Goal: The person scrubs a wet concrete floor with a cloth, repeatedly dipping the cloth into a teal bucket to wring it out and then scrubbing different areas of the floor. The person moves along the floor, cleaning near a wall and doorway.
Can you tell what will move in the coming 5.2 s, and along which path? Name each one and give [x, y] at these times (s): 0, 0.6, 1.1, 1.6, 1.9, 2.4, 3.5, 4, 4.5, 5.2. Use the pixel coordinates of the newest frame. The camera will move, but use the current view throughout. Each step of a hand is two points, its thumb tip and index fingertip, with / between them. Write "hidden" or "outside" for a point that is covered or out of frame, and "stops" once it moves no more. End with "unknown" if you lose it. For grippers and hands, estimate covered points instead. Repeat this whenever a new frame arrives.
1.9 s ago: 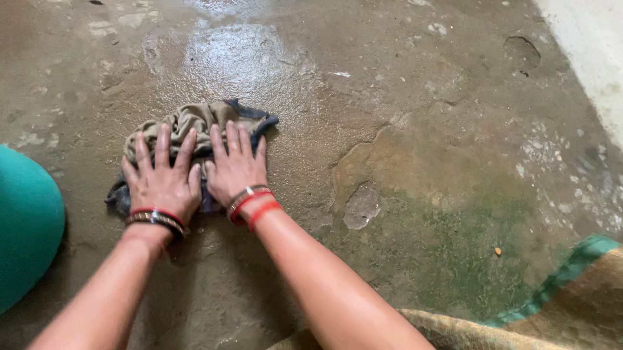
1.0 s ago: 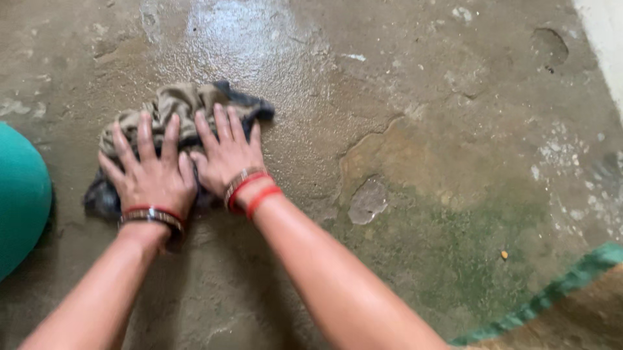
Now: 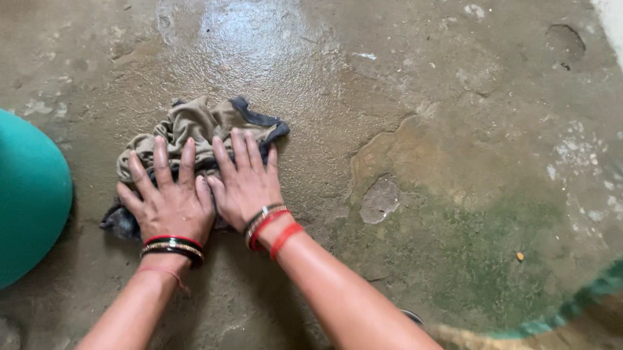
navy and beige cleaning cloth: [195, 160] [195, 153] [191, 152] [193, 158] [182, 121] [182, 122] [205, 124] [206, 121] [212, 124] [215, 123]
left hand: [202, 181]/[189, 141] [200, 172]/[188, 133] [198, 172]/[185, 131] [199, 179]/[187, 139] [190, 135]/[175, 95] [188, 136]/[171, 94] [209, 135]/[195, 97] [213, 137]/[198, 98] [219, 141]/[206, 106] [223, 136]/[213, 98]
right hand: [212, 180]/[219, 137] [208, 170]/[217, 128] [207, 172]/[215, 130] [212, 179]/[219, 138] [198, 134]/[205, 94] [195, 131]/[201, 90] [217, 133]/[225, 94] [219, 135]/[226, 99] [227, 143]/[233, 107] [235, 127]/[239, 92]

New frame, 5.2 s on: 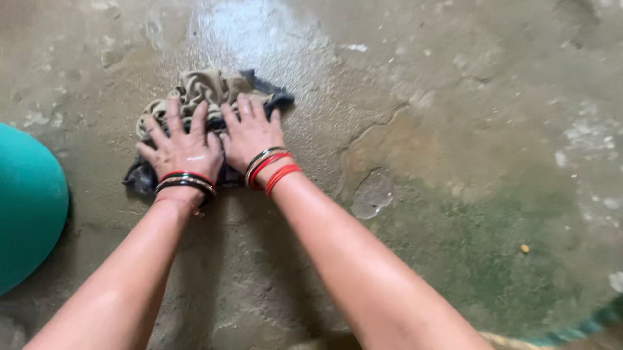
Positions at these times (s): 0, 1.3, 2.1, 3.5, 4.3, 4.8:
navy and beige cleaning cloth: [206, 126] outside outside outside outside outside
left hand: [215, 138]/[203, 104] outside outside outside outside outside
right hand: [225, 129]/[226, 96] outside/[9, 154] outside outside outside outside

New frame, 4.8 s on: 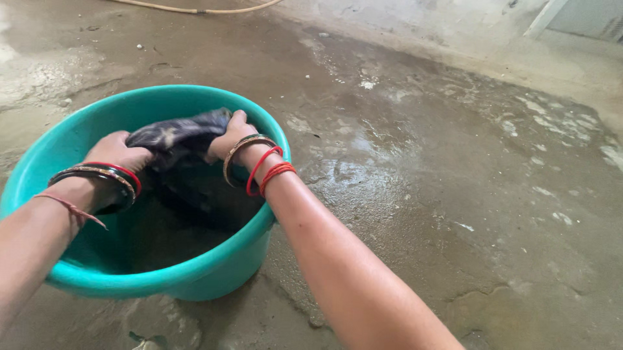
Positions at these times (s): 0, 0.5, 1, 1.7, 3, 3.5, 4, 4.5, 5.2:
navy and beige cleaning cloth: [182, 156] [187, 135] [192, 148] [191, 142] [351, 220] [325, 249] [361, 246] [348, 252] [357, 242]
left hand: [161, 162]/[152, 151] [158, 119]/[171, 93] [150, 100]/[197, 112] [195, 111]/[186, 114] [343, 180]/[351, 197] [346, 207]/[349, 206] [380, 165]/[384, 164] [337, 166]/[344, 155] [362, 174]/[365, 168]
right hand: [202, 147]/[236, 116] [212, 93]/[196, 113] [219, 104]/[210, 111] [208, 109]/[198, 119] [372, 211]/[375, 204] [364, 206]/[370, 221] [387, 202]/[390, 189] [390, 200]/[390, 202] [391, 198]/[393, 185]

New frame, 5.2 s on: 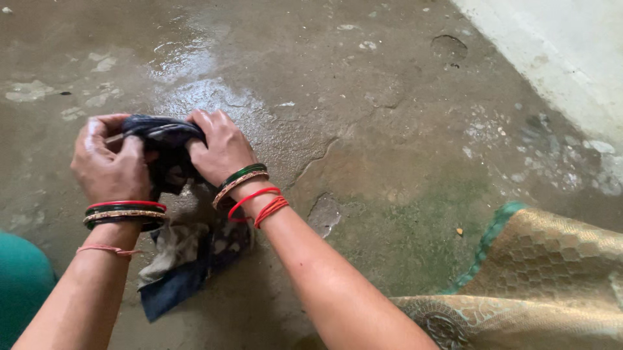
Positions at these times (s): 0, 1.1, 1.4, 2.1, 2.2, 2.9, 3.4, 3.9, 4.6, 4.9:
navy and beige cleaning cloth: [187, 214] [188, 219] [183, 222] [143, 213] [117, 180] [175, 246] [175, 207] [171, 196] [171, 199] [169, 191]
left hand: [135, 139]/[134, 128] [202, 221]/[185, 197] [191, 225]/[159, 205] [121, 207]/[113, 187] [91, 191]/[77, 166] [171, 224]/[148, 201] [171, 183]/[154, 161] [167, 171]/[150, 146] [180, 194]/[163, 165] [176, 180]/[163, 148]
right hand: [198, 144]/[194, 126] [203, 217]/[198, 197] [201, 218]/[199, 191] [164, 188]/[165, 170] [155, 178]/[159, 157] [174, 207]/[167, 195] [178, 181]/[177, 157] [175, 174]/[171, 147] [188, 199]/[185, 163] [182, 184]/[177, 148]

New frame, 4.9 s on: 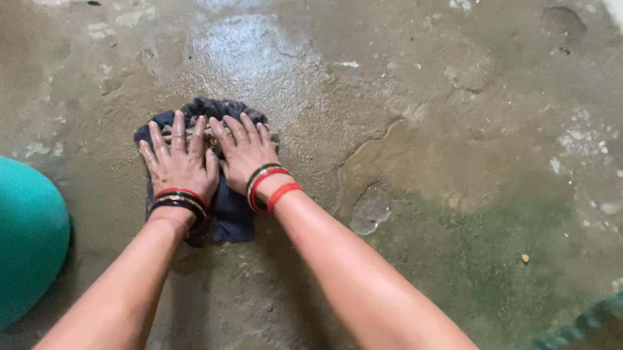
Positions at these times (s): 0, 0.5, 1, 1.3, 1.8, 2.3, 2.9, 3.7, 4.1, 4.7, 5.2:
navy and beige cleaning cloth: [204, 167] [211, 183] [221, 200] [221, 165] [213, 162] [216, 164] [214, 168] [204, 196] [183, 192] [178, 201] [172, 191]
left hand: [212, 155]/[200, 117] [222, 173]/[209, 139] [234, 196]/[221, 158] [231, 152]/[214, 114] [223, 149]/[208, 108] [227, 152]/[211, 116] [226, 154]/[209, 119] [220, 189]/[202, 152] [202, 179]/[181, 143] [199, 187]/[177, 149] [195, 176]/[177, 137]
right hand: [219, 160]/[215, 118] [225, 175]/[222, 137] [237, 197]/[236, 157] [229, 154]/[230, 114] [225, 146]/[223, 106] [230, 156]/[226, 118] [234, 157]/[223, 116] [233, 201]/[221, 158] [203, 181]/[196, 142] [198, 189]/[193, 151] [204, 182]/[193, 138]

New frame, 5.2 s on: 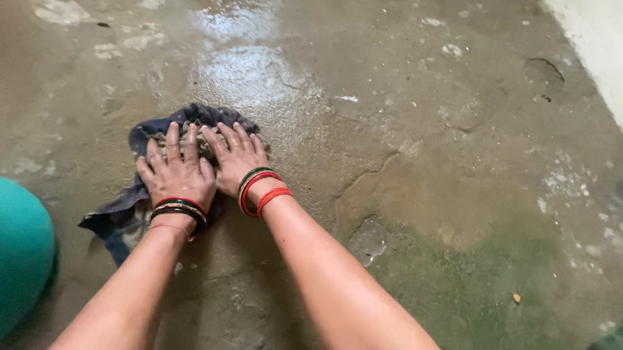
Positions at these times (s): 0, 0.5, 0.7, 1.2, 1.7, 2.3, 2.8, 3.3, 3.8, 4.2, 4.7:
navy and beige cleaning cloth: [181, 173] [179, 178] [155, 168] [174, 217] [178, 201] [188, 204] [185, 195] [177, 181] [175, 178] [187, 200] [205, 209]
left hand: [204, 161]/[192, 123] [197, 171]/[179, 132] [174, 156]/[153, 120] [196, 218]/[180, 179] [202, 196]/[186, 158] [213, 200]/[199, 163] [208, 190]/[194, 153] [200, 169]/[181, 134] [200, 167]/[186, 129] [217, 195]/[203, 156] [230, 211]/[216, 173]
right hand: [211, 167]/[206, 126] [202, 173]/[193, 134] [176, 161]/[170, 122] [204, 222]/[195, 187] [211, 200]/[202, 165] [225, 208]/[215, 172] [217, 193]/[208, 158] [204, 173]/[196, 137] [216, 172]/[201, 133] [226, 197]/[217, 161] [237, 213]/[228, 179]

